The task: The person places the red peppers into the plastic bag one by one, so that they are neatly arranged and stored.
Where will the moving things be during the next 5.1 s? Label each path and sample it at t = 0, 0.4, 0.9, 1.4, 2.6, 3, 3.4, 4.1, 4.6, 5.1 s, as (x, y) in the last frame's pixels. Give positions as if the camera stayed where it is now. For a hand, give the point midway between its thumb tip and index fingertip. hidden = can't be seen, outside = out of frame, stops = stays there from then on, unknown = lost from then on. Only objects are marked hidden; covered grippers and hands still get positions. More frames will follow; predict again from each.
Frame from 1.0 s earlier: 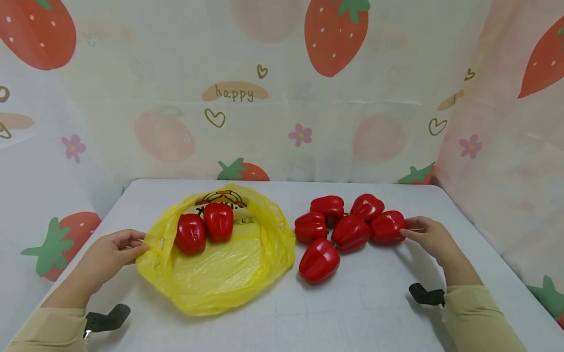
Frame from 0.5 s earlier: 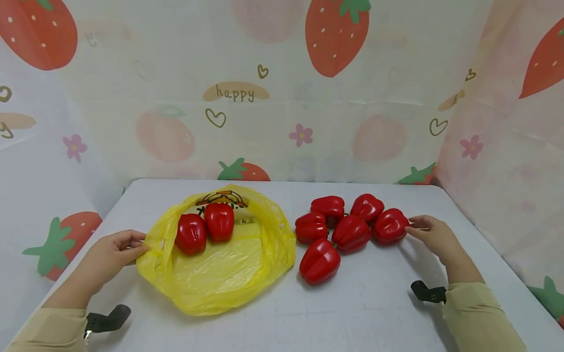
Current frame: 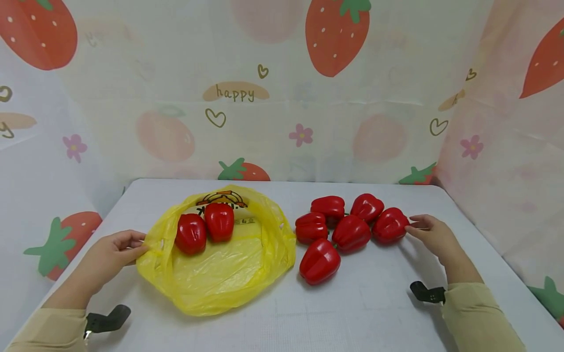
red bell pepper: (389, 226) (390, 226) (390, 226) (392, 224) (396, 223) (398, 215) (396, 200) (353, 185) (322, 181) (291, 186)
right hand: (395, 218) (389, 219) (381, 221) (383, 220) (388, 221) (390, 213) (386, 199) (349, 186) (320, 183) (291, 187)

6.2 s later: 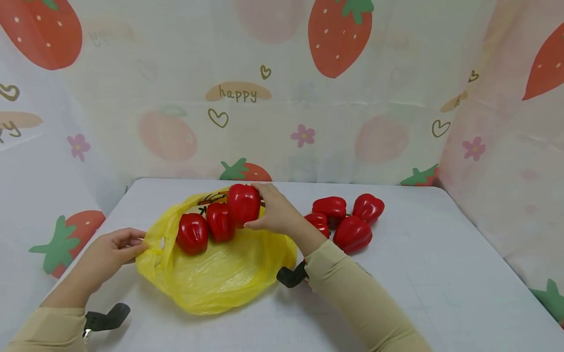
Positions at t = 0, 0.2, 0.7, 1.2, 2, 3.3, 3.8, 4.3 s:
red bell pepper: (243, 204) (241, 209) (245, 210) (248, 213) (247, 218) (249, 225) stops
right hand: (246, 204) (244, 206) (247, 208) (251, 208) (250, 215) (253, 217) (253, 213) (260, 206)

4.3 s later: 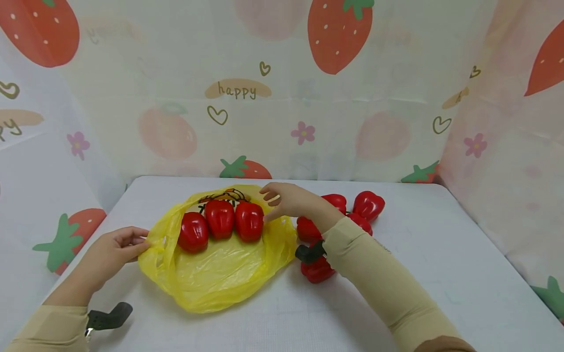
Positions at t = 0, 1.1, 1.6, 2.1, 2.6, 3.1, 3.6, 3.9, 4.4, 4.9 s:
red bell pepper: (361, 225) (361, 225) (361, 225) (354, 233) (357, 236) (360, 238) (357, 243) stops
right hand: (260, 204) (330, 197) (340, 209) (343, 217) (348, 222) (353, 227) (350, 234) (348, 234) (350, 229) (348, 236)

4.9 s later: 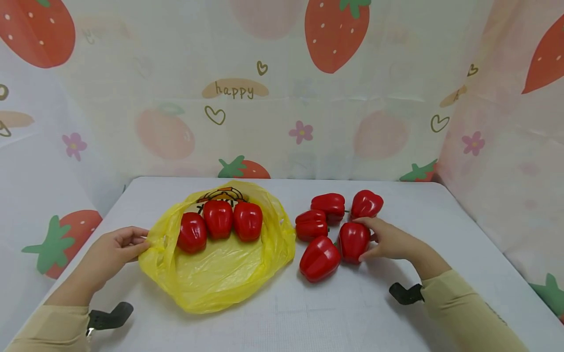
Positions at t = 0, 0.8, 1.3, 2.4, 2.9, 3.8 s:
red bell pepper: (354, 242) (350, 237) (351, 233) (307, 203) (265, 211) (210, 238)
right hand: (347, 235) (345, 231) (346, 229) (307, 200) (266, 205) (215, 231)

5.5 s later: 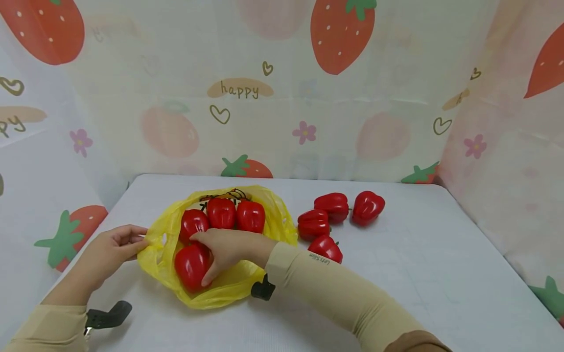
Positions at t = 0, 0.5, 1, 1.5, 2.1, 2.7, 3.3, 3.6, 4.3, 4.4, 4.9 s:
right hand: (199, 256) (211, 241) (246, 215) (286, 199) (339, 190) (362, 195) (360, 199) (359, 202) (361, 204) (360, 204) (362, 195)

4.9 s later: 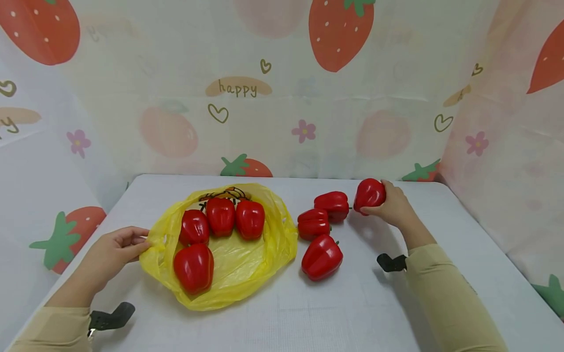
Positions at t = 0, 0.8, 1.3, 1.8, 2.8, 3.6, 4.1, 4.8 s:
red bell pepper: (369, 197) (327, 180) (292, 186) (256, 209) (227, 251) (225, 257) stops
right hand: (363, 193) (321, 178) (290, 185) (259, 204) (230, 243) (229, 247) (231, 242) (253, 223)

